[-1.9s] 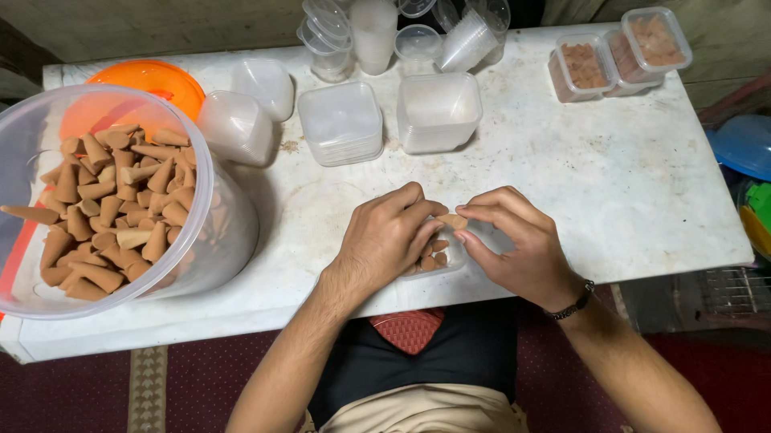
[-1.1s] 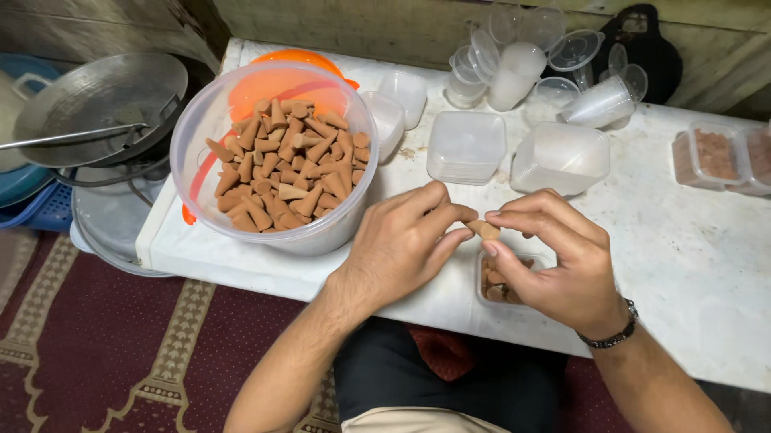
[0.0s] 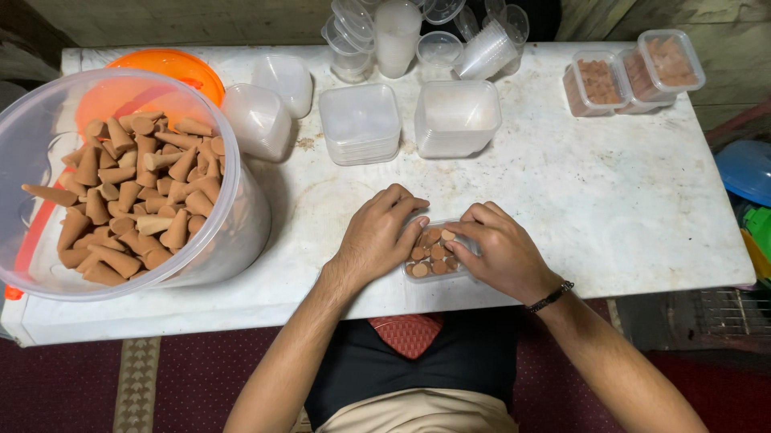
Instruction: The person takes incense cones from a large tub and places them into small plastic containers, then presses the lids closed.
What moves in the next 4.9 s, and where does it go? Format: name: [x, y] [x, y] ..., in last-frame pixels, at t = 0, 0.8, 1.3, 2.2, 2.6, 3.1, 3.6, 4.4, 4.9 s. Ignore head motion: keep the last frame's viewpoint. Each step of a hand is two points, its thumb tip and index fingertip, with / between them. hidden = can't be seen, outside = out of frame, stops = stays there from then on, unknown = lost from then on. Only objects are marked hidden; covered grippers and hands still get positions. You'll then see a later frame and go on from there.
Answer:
brown incense cone: hidden hidden hidden hidden [386, 223] [499, 233] [486, 238] [449, 254] [452, 254]
left hand: [422, 221]/[424, 209] [415, 227]/[417, 210] [89, 170]/[94, 138] [109, 174]/[108, 163] [386, 224]/[376, 214] [457, 247]/[455, 242] [455, 264]/[448, 254] [427, 254]/[426, 252] [437, 257]/[434, 258]
right hand: [452, 241]/[447, 229] [460, 234]/[456, 213] [217, 191]/[213, 169] [199, 153]/[177, 145] [407, 225]/[406, 212] [504, 245]/[498, 222] [489, 248]/[484, 227] [461, 262]/[459, 266] [467, 263]/[461, 268]

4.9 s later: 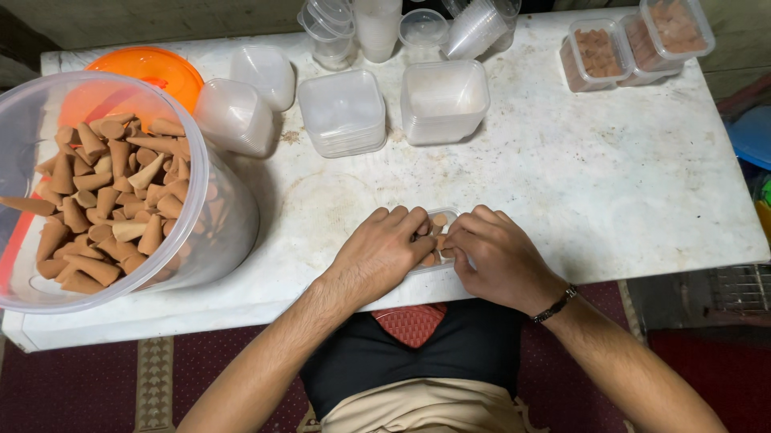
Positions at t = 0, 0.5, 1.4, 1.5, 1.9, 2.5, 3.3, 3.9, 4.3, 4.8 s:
brown incense cone: hidden hidden hidden hidden hidden hidden hidden [436, 222] [449, 248] [443, 248]
left hand: [426, 246]/[424, 247] [424, 243]/[418, 244] [419, 240]/[418, 239] [415, 243]/[415, 240] [245, 241]/[262, 212] [94, 181]/[90, 174] [88, 181]/[79, 181] [409, 238]/[404, 238] [417, 240]/[416, 235] [422, 244]/[423, 240]
right hand: [459, 251]/[453, 255] [448, 250]/[445, 246] [469, 233]/[464, 227] [466, 232]/[462, 224] [320, 216]/[319, 215] [145, 153]/[128, 152] [163, 135]/[135, 135] [458, 224]/[453, 217] [460, 255]/[448, 253] [451, 263]/[448, 261]

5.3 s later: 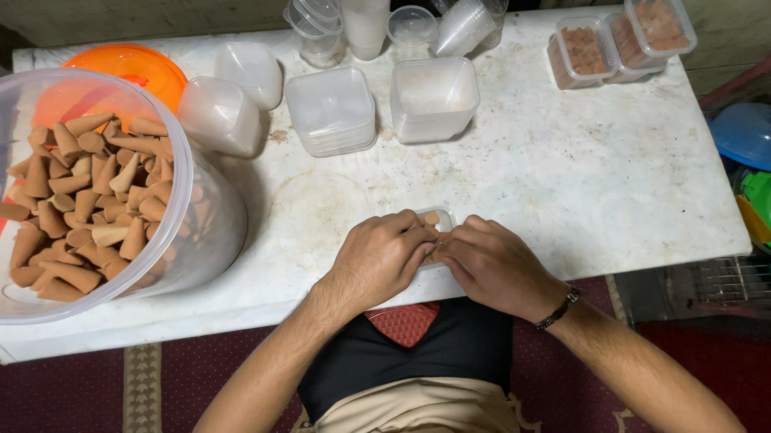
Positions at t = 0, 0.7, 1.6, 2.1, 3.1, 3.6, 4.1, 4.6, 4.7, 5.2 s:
brown incense cone: hidden hidden hidden hidden hidden hidden hidden hidden [63, 190] [411, 228]
left hand: [426, 246]/[425, 243] [429, 253]/[423, 256] [388, 243]/[383, 245] outside/[3, 174] [3, 193]/[2, 181] [37, 200]/[36, 190] [43, 205]/[50, 193] [6, 197]/outside [60, 200]/[36, 140] [412, 237]/[406, 108]
right hand: [446, 259]/[442, 259] [452, 250]/[449, 255] [421, 222]/[414, 221] [106, 169]/[73, 178] [94, 144]/[55, 148] [96, 145]/[57, 148] [94, 146]/[57, 146] [82, 139]/[39, 136] [115, 150]/[75, 146] [419, 228]/[422, 224]

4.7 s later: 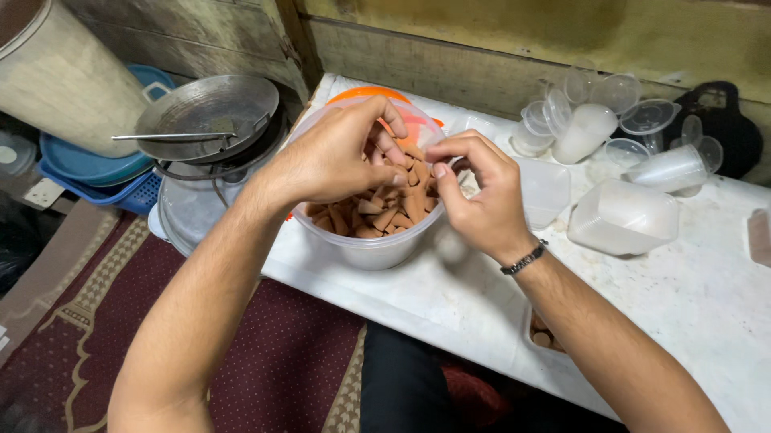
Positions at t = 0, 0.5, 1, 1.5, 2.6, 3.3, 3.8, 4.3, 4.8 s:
brown incense cone: [396, 172] [621, 308] [626, 329] [594, 321] hidden hidden hidden hidden hidden
left hand: [394, 177]/[402, 139] [621, 315]/[657, 217] [594, 319]/[596, 308] [582, 322]/[574, 316] [572, 294]/[569, 290] [355, 181]/[357, 175] [389, 171]/[384, 165] [379, 167]/[370, 169] [579, 272]/[586, 267]
right hand: [440, 162]/[428, 152] [628, 312]/[633, 310] [632, 333]/[631, 331] [600, 329]/[602, 332] [604, 295]/[602, 290] [407, 153]/[380, 144] [416, 153]/[389, 137] [450, 163]/[432, 149] [590, 302]/[603, 279]

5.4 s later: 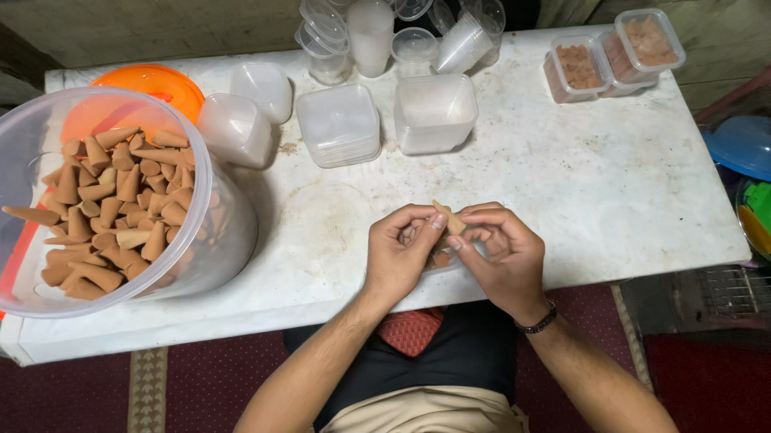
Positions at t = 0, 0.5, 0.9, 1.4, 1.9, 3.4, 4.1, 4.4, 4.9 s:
small clear plastic container: [438, 254] [438, 254] [438, 254] [438, 254] [433, 249] [426, 250] stops
light tan incense cone: [451, 219] [480, 230] [457, 244] [448, 243] [451, 243] [452, 246] hidden hidden hidden
left hand: [443, 220]/[445, 213] [452, 255]/[446, 249] [446, 257]/[435, 251] [440, 258]/[433, 251] [422, 242]/[426, 241] [397, 239]/[405, 236] [383, 242]/[394, 238] [387, 243]/[396, 240] [390, 245]/[397, 241]
right hand: [451, 238]/[463, 219] [491, 242]/[489, 218] [463, 251]/[457, 247] [459, 253]/[458, 253] [469, 249]/[460, 253] [476, 248]/[464, 250] [457, 255]/[442, 252] stops

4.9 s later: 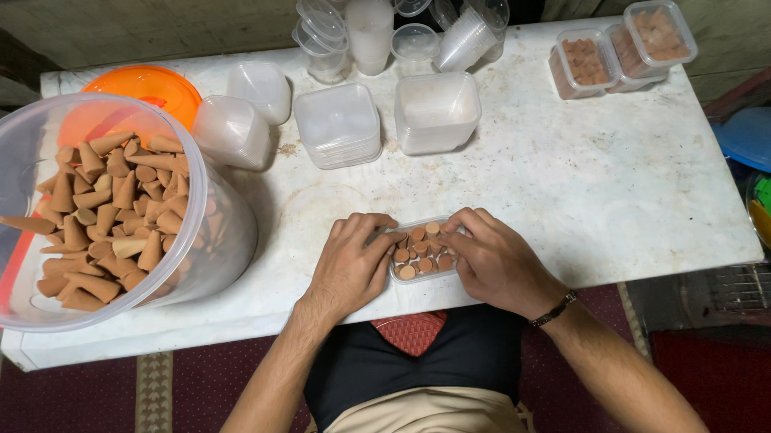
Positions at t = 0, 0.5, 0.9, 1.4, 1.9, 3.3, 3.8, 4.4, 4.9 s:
small clear plastic container: [423, 251] [426, 251] [420, 255] [420, 255] [420, 255] [420, 255] [422, 258] [431, 255] [434, 267]
clear plastic lid: [336, 114] [336, 114] [336, 114] [336, 114] [340, 120] [414, 205] [424, 253] [431, 249] [433, 263]
left hand: [390, 247]/[398, 243] [393, 244]/[384, 252] [356, 215]/[358, 236] [343, 158]/[278, 103] [344, 156]/[279, 98] [325, 147]/[262, 103] [387, 244]/[388, 224] [395, 239]/[400, 220] [399, 235]/[406, 236]
right hand: [464, 253]/[448, 251] [471, 240]/[466, 239] [430, 222]/[444, 230] [355, 150]/[355, 143] [357, 147]/[362, 148] [424, 239]/[429, 241] [439, 279]/[437, 285] [418, 226]/[414, 225] [440, 234]/[437, 231]

